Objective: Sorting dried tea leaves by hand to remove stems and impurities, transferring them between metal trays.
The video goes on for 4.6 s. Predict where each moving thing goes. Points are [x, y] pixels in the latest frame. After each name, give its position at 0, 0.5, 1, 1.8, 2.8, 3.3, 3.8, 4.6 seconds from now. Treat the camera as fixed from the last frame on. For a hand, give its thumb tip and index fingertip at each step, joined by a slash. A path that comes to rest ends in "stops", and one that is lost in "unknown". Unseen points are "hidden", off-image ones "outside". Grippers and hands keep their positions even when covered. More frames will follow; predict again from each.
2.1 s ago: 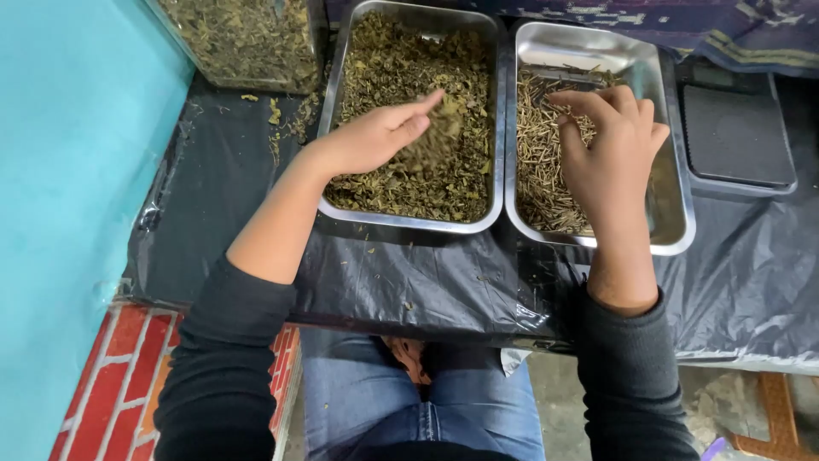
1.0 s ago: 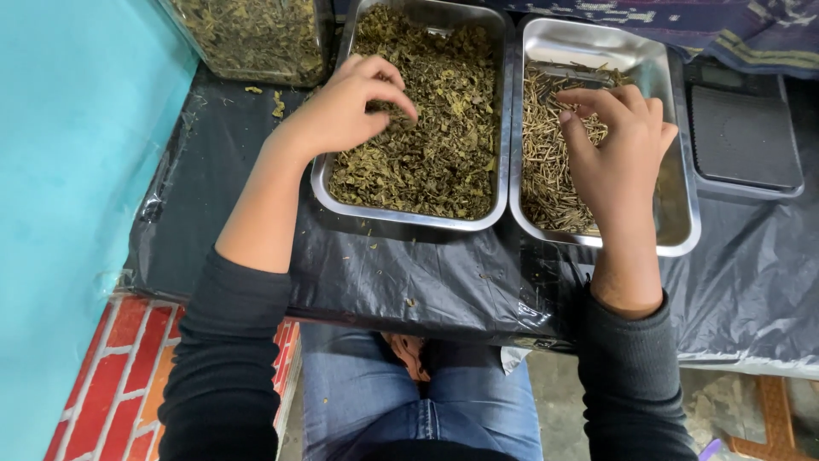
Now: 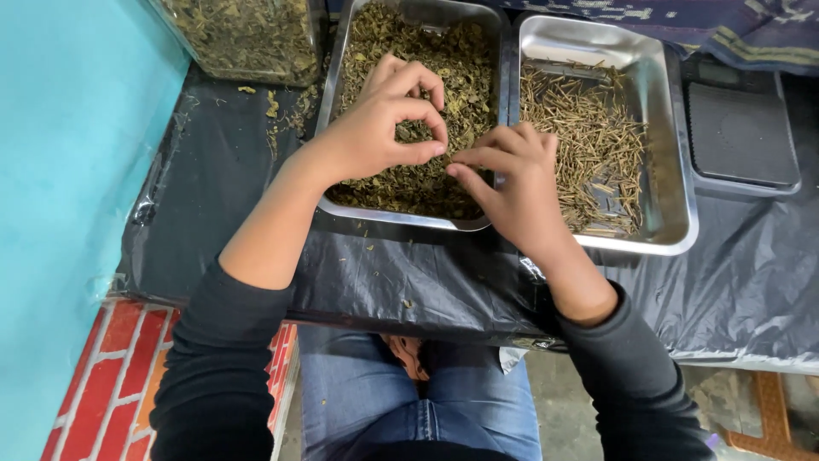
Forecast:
pinch of dried tea leaves: hidden hidden hidden hidden hidden hidden [449, 112] [440, 76]
left hand: [447, 146]/[432, 149] [406, 140]/[402, 148] [415, 155]/[412, 140] [420, 130]/[438, 134] [451, 128]/[485, 87] [443, 135]/[477, 104] [442, 122]/[458, 125] [456, 106]/[467, 100]
right hand: [446, 173]/[451, 162] [484, 136]/[487, 135] [476, 143]/[482, 145] [486, 134]/[491, 133] [540, 108]/[559, 56] [536, 109]/[554, 57] [531, 111]/[535, 72] [501, 117]/[498, 89]

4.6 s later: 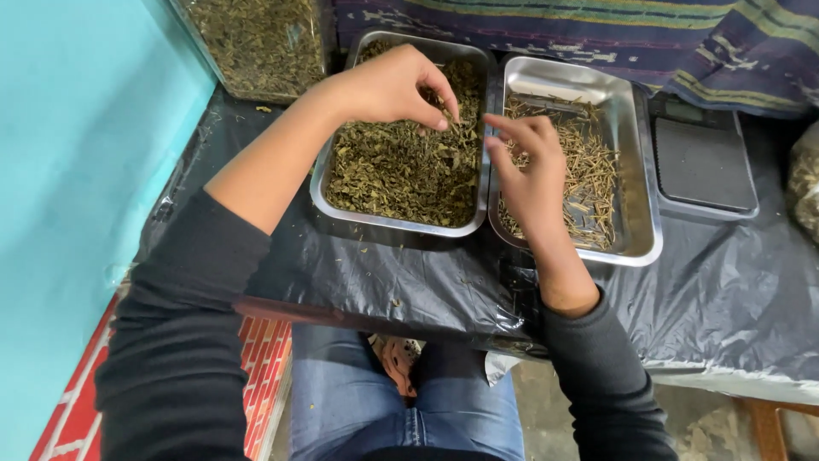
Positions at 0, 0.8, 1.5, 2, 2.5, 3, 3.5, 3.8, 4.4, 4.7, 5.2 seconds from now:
pinch of dried tea leaves: [435, 102] [416, 101] [438, 120] [427, 114] [424, 115] [399, 55] outside outside hidden hidden hidden
small dried tea stem: hidden hidden [461, 150] [490, 143] [507, 144] [588, 106] [579, 101] [578, 102] [584, 105] [585, 111] [557, 125]
left hand: [449, 128]/[459, 124] [430, 129]/[437, 125] [452, 150]/[462, 142] [442, 138]/[449, 133] [436, 139]/[444, 138] [416, 78]/[427, 73] outside outside outside outside [446, 149]/[448, 143]
right hand: [488, 139]/[485, 115] [564, 144]/[597, 111] [462, 157]/[471, 147] [489, 148]/[486, 147] [510, 145]/[507, 149] [595, 112]/[606, 113] [588, 113]/[595, 114] [584, 115]/[590, 117] [591, 118]/[591, 119] [593, 121]/[594, 123] [560, 132]/[567, 127]

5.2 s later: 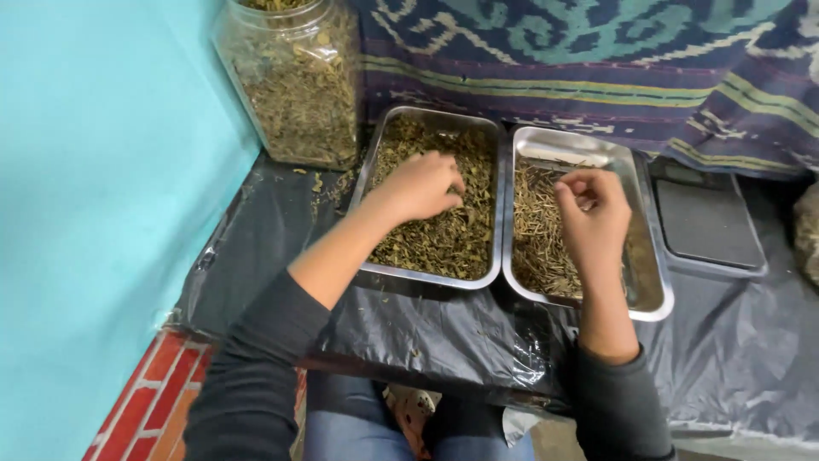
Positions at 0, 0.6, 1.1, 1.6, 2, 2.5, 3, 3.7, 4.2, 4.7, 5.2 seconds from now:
left hand: [457, 200]/[460, 195] [452, 204]/[465, 203] [452, 223]/[464, 218] [446, 202]/[453, 212] [464, 243]/[474, 227] [461, 228]/[461, 227] [456, 219]/[456, 228] [455, 223]/[453, 233] [456, 217]/[453, 226] [458, 219]/[456, 227] [463, 218]/[465, 218]
right hand: [560, 187]/[566, 182] [514, 207]/[510, 203] [514, 207]/[512, 201] [517, 204]/[511, 199] [512, 208]/[508, 203] [509, 211]/[504, 207] [504, 217]/[499, 212] [498, 223]/[502, 219] [494, 222]/[497, 216] [484, 229]/[487, 225] [477, 237]/[477, 232]

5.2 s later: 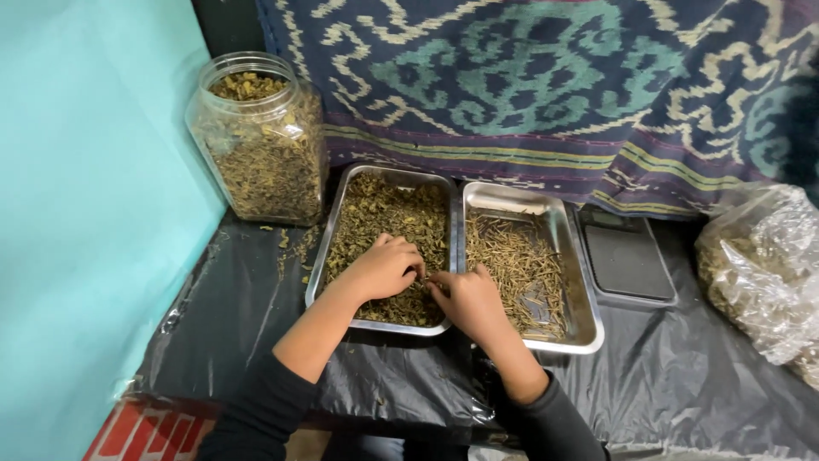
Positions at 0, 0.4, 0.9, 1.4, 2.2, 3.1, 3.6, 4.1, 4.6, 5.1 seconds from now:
left hand: [419, 272]/[422, 272] [418, 272]/[421, 272] [418, 277]/[422, 280] [417, 276]/[422, 277] [379, 247]/[405, 241] [392, 249]/[408, 246] [393, 249]/[406, 250] [397, 246]/[406, 244] stops
right hand: [433, 288]/[433, 282] [430, 292]/[431, 287] [425, 294]/[426, 290] [419, 298]/[423, 295] [432, 293]/[434, 291] [428, 291]/[427, 285] [434, 287]/[433, 283] [436, 272]/[438, 271] [439, 273]/[441, 270] [449, 263]/[448, 261]

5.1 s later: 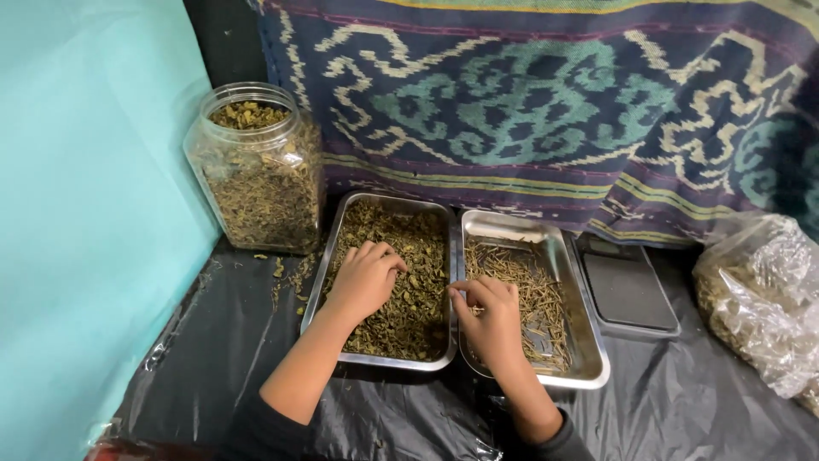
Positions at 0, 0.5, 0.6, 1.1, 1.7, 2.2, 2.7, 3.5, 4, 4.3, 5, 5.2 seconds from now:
thin brown tea stem: hidden hidden hidden hidden hidden hidden hidden [425, 300] [520, 294] hidden hidden hidden
left hand: [395, 269]/[401, 273] [375, 268]/[397, 253] [374, 269]/[398, 253] [374, 270]/[397, 257] [385, 275]/[392, 267] [363, 279]/[373, 271] [383, 304]/[379, 303] [425, 298]/[416, 300] [373, 285]/[380, 262] [390, 305]/[397, 295] [405, 251]/[409, 249] [404, 259]/[418, 259]
right hand: [452, 292]/[451, 290] [454, 291]/[454, 288] [456, 292]/[456, 289] [455, 295]/[456, 287] [457, 291]/[457, 292] [454, 293]/[455, 292] [456, 291]/[456, 291] [426, 307]/[428, 302] [521, 302]/[517, 297] [529, 294]/[527, 278] [511, 287]/[508, 278] [511, 286]/[508, 276]

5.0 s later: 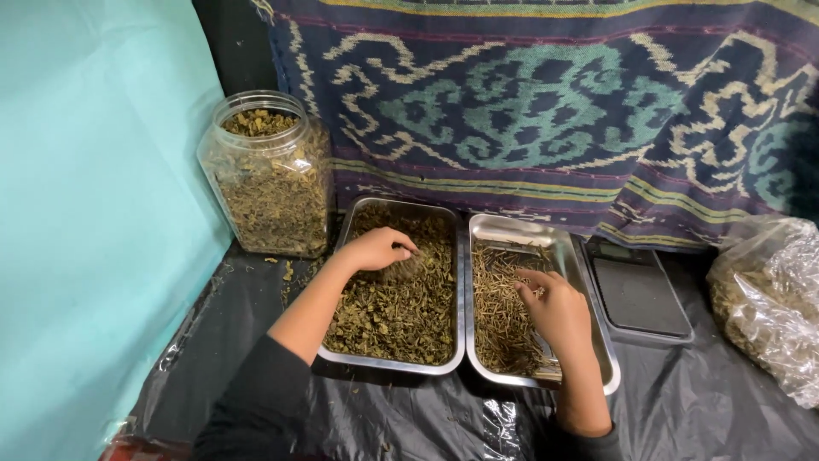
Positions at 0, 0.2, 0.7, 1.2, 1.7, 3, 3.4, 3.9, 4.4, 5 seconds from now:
left hand: [410, 252]/[415, 251] [409, 261]/[422, 260] [404, 332]/[421, 285] [397, 264]/[406, 254] [404, 324]/[408, 324] [416, 299]/[414, 295] [409, 287]/[412, 290] [415, 301]/[419, 294] [410, 302]/[423, 290] [393, 285]/[393, 245]
right hand: [516, 288]/[513, 280] [515, 287]/[513, 278] [514, 288]/[511, 279] [513, 287]/[510, 277] [510, 286]/[508, 276] [508, 287]/[504, 276] [505, 288]/[501, 278] [505, 289]/[500, 278] [501, 287]/[502, 274] [496, 291]/[498, 277]

